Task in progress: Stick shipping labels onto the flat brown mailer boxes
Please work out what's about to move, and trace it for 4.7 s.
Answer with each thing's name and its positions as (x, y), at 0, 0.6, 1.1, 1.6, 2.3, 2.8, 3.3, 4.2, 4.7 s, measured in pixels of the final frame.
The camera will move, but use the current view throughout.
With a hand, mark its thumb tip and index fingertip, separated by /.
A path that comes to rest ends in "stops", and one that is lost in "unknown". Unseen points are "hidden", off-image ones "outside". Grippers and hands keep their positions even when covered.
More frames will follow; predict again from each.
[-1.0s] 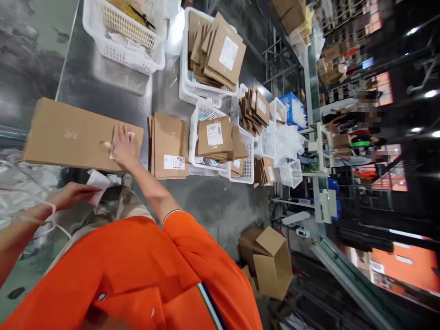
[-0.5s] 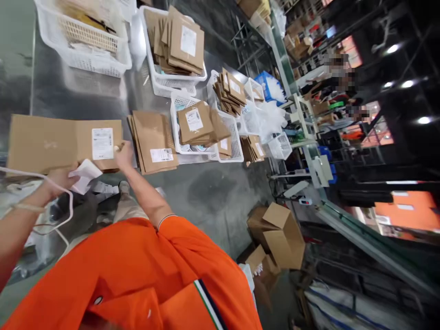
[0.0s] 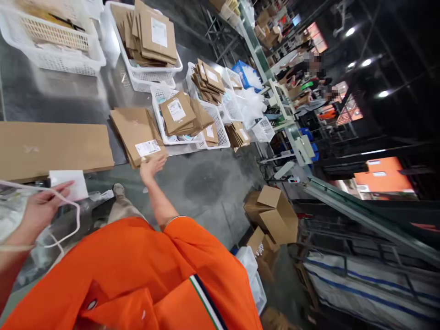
strip of white shipping labels: (69, 185) (85, 205) (89, 182) (88, 184) (86, 188) (82, 185) (77, 181) (33, 205) (81, 204)
flat brown mailer box: (52, 148) (52, 148) (52, 148) (52, 148) (52, 146) (67, 127) (140, 135) stops
white shipping label: hidden (86, 207) (87, 180) (93, 156) (91, 146) (106, 136) (148, 149) stops
left hand: (76, 192)/(76, 181) (55, 186)/(57, 194) (98, 181)/(90, 176) unknown
right hand: (140, 158)/(148, 153) (85, 197)/(85, 190) (91, 178)/(91, 178) (103, 140)/(100, 142) (104, 142)/(108, 132) (120, 147)/(120, 142) (115, 180)/(115, 168) (79, 201)/(80, 190) (83, 198)/(84, 196)

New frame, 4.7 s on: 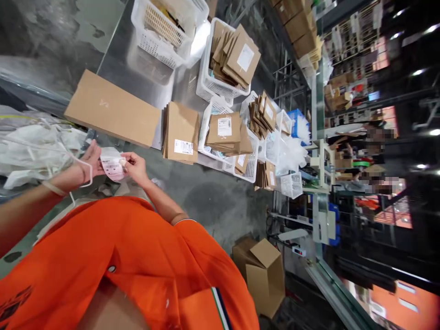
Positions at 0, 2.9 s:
strip of white shipping labels: (113, 164) (105, 158)
right hand: (117, 161)/(118, 159) (108, 157)/(111, 149)

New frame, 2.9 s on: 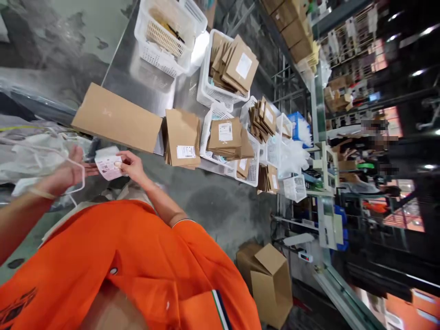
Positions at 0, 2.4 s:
strip of white shipping labels: (109, 164) (118, 153)
flat brown mailer box: (118, 117) (183, 126)
left hand: (97, 148)/(85, 144) (121, 151)/(119, 143)
right hand: (112, 163)/(115, 155) (183, 153)/(186, 153)

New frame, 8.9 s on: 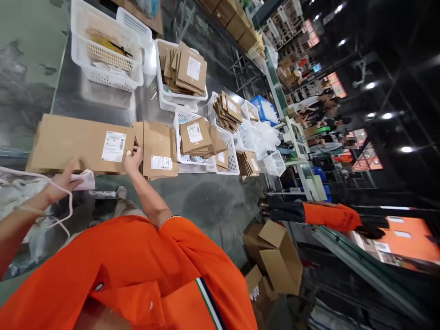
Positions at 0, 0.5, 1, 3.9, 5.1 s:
strip of white shipping labels: (84, 181) (94, 191) (89, 198) (89, 195) (95, 202)
flat brown mailer box: (84, 144) (157, 150) (157, 150) hidden hidden
white shipping label: hidden hidden hidden (89, 197) (109, 156)
left hand: (85, 181)/(82, 166) (96, 202)/(92, 188) (83, 185)/(83, 183) (78, 176)/(76, 176) (95, 202)/(93, 196)
right hand: (130, 153)/(132, 148) (135, 182)/(141, 174) (91, 194)/(95, 187) (92, 187)/(95, 182) (118, 145)/(117, 134)

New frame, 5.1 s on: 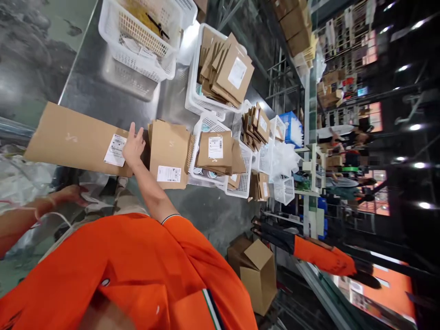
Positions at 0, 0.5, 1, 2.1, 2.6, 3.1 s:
strip of white shipping labels: (93, 199) hidden hidden (82, 199) (97, 184) (104, 173)
flat brown mailer box: (82, 139) (86, 141) (116, 125) (172, 153) stops
white shipping label: (117, 150) (118, 148) (147, 146) (175, 169) stops
right hand: (129, 140)/(131, 127) (131, 154)/(141, 147) (158, 163)/(166, 157) (89, 196)/(82, 188) (103, 182)/(103, 176) (109, 172)/(111, 164)

